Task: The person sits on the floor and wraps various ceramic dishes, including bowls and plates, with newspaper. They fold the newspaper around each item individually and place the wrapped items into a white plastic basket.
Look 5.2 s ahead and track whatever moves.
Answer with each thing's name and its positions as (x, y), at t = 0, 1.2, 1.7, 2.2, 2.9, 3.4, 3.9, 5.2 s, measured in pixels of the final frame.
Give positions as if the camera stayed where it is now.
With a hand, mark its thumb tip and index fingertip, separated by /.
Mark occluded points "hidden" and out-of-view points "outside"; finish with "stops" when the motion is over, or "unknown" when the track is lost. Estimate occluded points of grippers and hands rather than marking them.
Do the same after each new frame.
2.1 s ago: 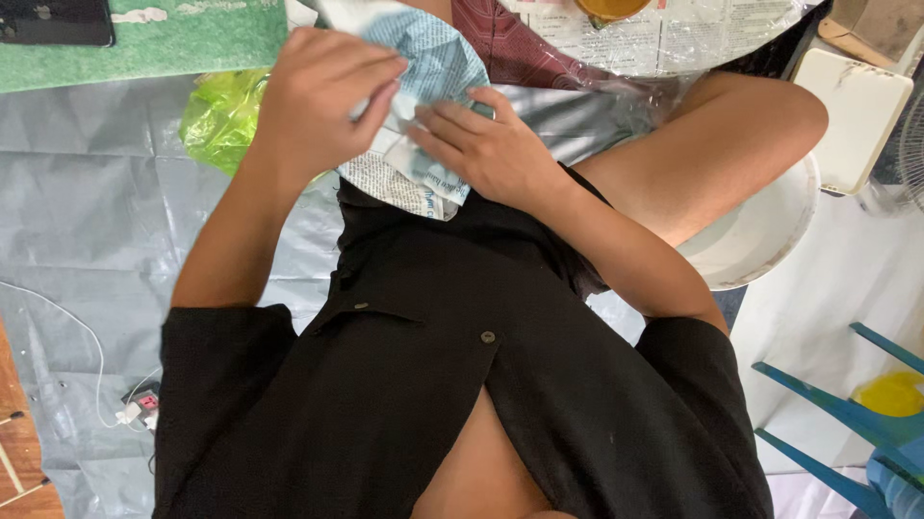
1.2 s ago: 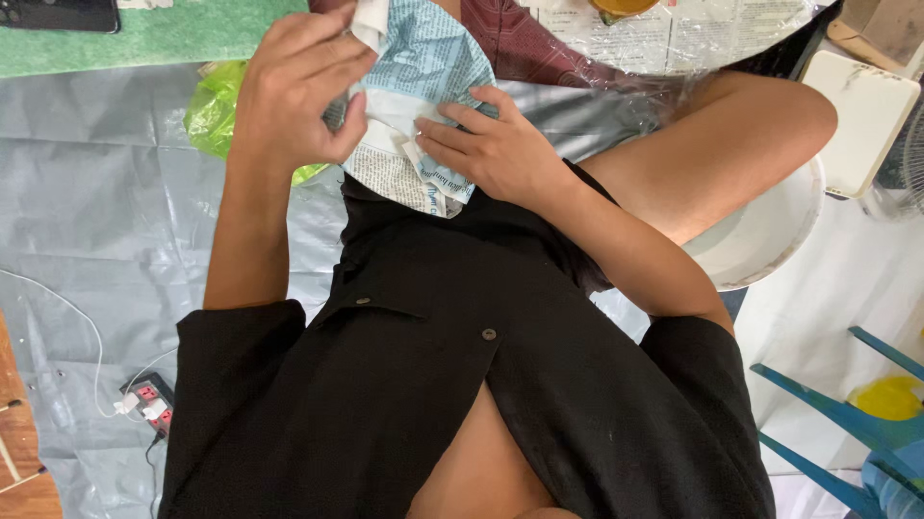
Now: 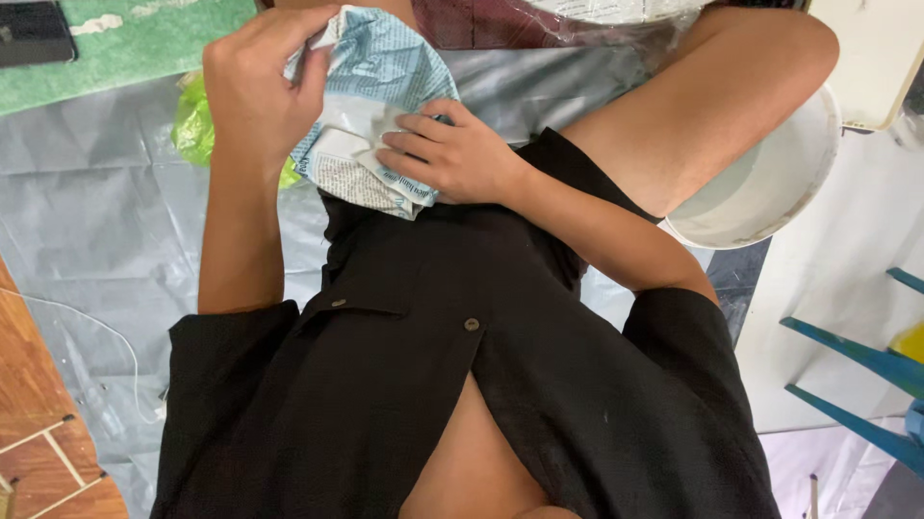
dish wrapped in blue-printed newspaper: (375, 112) hidden outside outside stops

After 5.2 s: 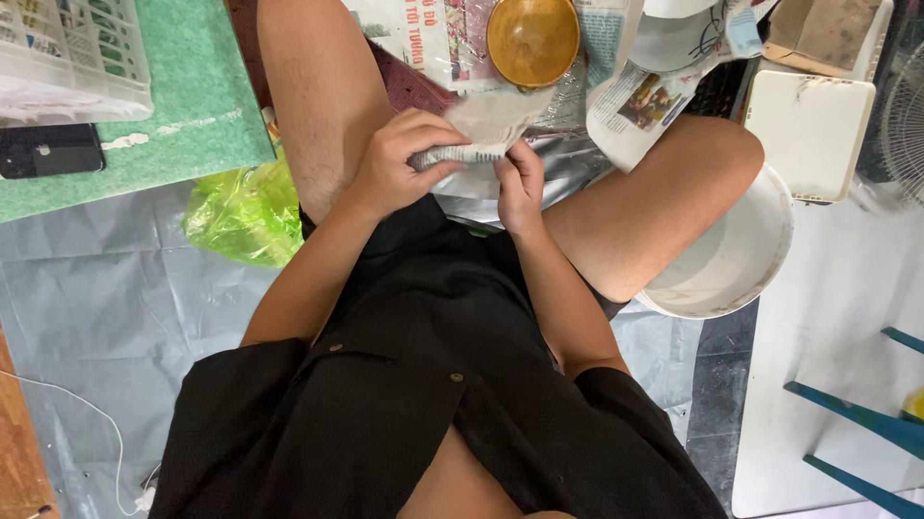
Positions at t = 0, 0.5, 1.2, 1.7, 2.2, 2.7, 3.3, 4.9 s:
newspaper sheet with blue headline: (484, 130) (453, 117) (445, 107) (481, 96) (463, 104) (445, 91) (340, 120) (249, 96)
left hand: (462, 168)/(461, 139) (464, 163)/(434, 150) (470, 186)/(452, 152) (457, 152)/(445, 151) (470, 164)/(456, 147) (319, 115)/(310, 122) (295, 222)/(279, 231) (248, 135)/(220, 125)
right hand: (499, 161)/(486, 142) (467, 153)/(463, 148) (472, 156)/(471, 158) (509, 137)/(507, 135) (488, 143)/(486, 142) (526, 127)/(517, 124) (356, 143)/(340, 98) outside

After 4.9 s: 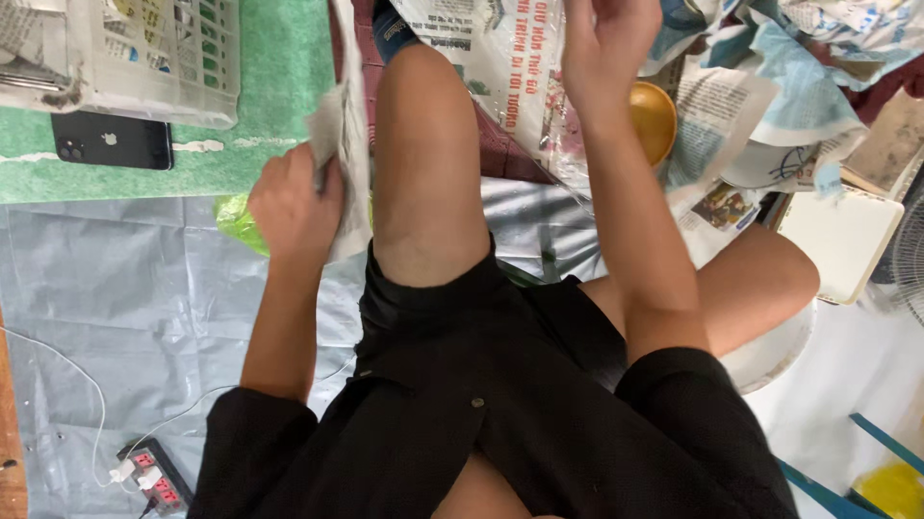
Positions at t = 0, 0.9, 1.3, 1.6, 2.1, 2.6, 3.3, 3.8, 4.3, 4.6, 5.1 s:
newspaper sheet with blue headline: (344, 130) (414, 169) (414, 188) (413, 194) (441, 194) (441, 190) (392, 216) (401, 233) (410, 206) (417, 203) (426, 187)
small white ceramic saucer: hidden (541, 134) (428, 178) (413, 189) (410, 186) (403, 189) hidden hidden hidden hidden hidden
left hand: (333, 166)/(310, 154) (457, 211)/(454, 173) (428, 250)/(440, 245) (303, 216)/(270, 204) (420, 257)/(399, 231) (415, 255)/(404, 211) (375, 212)/(335, 146) (396, 183)/(405, 187) (389, 200)/(409, 184) (386, 201)/(401, 191) (406, 190)/(384, 154)
right hand: outside (563, 165)/(584, 160) (448, 215)/(446, 214) (432, 231)/(436, 228) (431, 234)/(417, 224) (506, 173)/(526, 136) (415, 277)/(399, 223) (431, 282)/(399, 231) (423, 241)/(414, 229) (416, 208)/(437, 191) (429, 182)/(460, 143)

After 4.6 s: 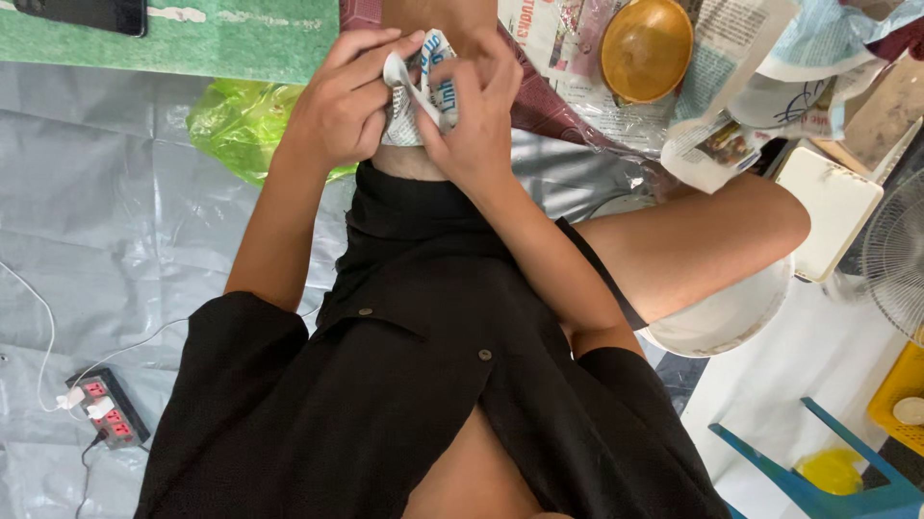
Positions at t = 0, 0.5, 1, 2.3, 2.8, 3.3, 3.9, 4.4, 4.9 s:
newspaper sheet with blue headline: (419, 94) (430, 77) (699, 132) (795, 118) hidden hidden hidden hidden hidden
large crumpled newspaper with color photo: (718, 123) (718, 123) (718, 123) hidden hidden (781, 105) (815, 58) stops
left hand: (383, 90)/(401, 79) (407, 80)/(386, 29) (668, 97)/(715, 72) unknown
right hand: (417, 100)/(443, 73) (433, 71)/(472, 22) (683, 159)/(696, 144) (815, 150)/(829, 134) unknown

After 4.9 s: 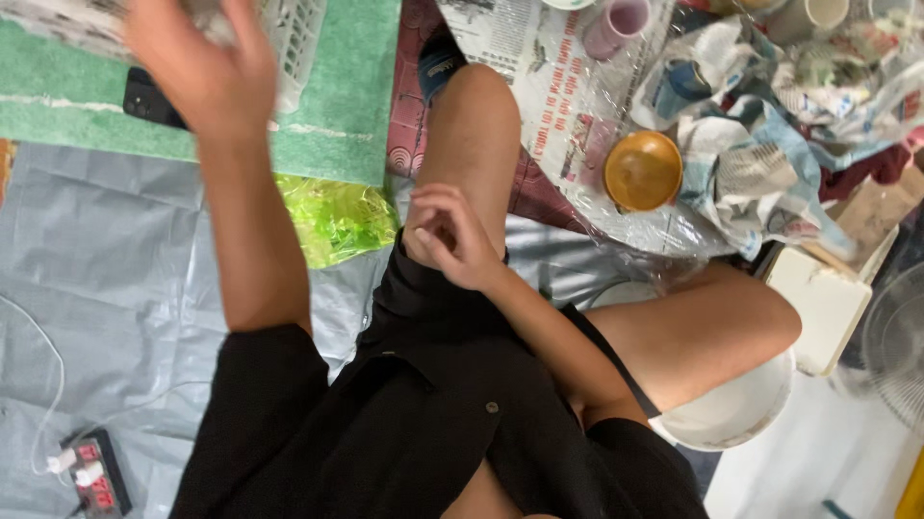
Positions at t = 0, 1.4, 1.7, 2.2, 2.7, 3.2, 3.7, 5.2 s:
newspaper sheet with blue headline: hidden (593, 173) (612, 187) (610, 182) (569, 209) (529, 177) (445, 176) (466, 161)
left hand: (272, 11)/outside (596, 186)/(607, 135) (589, 172)/(600, 147) (561, 145)/(574, 138) (490, 232)/(504, 232) (444, 198)/(455, 172) (377, 152)/(356, 107) (403, 170)/(401, 176)
right hand: (423, 234)/(422, 205) (607, 207)/(601, 177) (665, 202)/(638, 187) (690, 214)/(657, 184) (689, 211)/(668, 186) (622, 165)/(686, 153) (453, 194)/(460, 143) unknown

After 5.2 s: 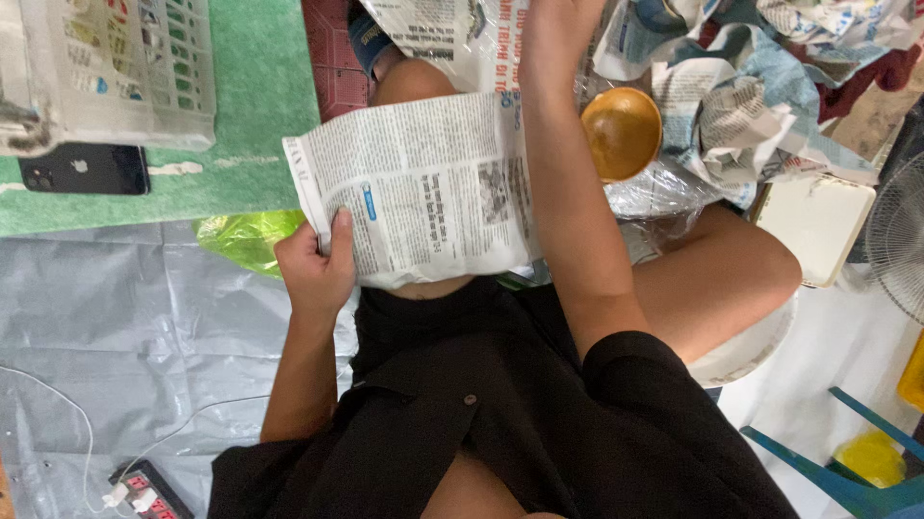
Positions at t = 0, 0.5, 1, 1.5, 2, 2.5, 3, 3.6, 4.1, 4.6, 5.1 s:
newspaper sheet with blue headline: (419, 187) (408, 199) (431, 212) (444, 208) (437, 232) (387, 230) (396, 231) (420, 226) (406, 240) (405, 235) (411, 233)
small white ceramic saucer: hidden (421, 191) (417, 207) (402, 211) (406, 212) hidden hidden hidden hidden hidden hidden
left hand: (346, 214)/(347, 216) (329, 212)/(336, 207) (334, 230)/(330, 211) (400, 257)/(396, 228) (403, 254)/(398, 233) (350, 193)/(334, 144) (402, 178)/(402, 163) (401, 186)/(408, 143) (406, 197)/(411, 165) (372, 223)/(375, 169) (368, 271)/(360, 175)

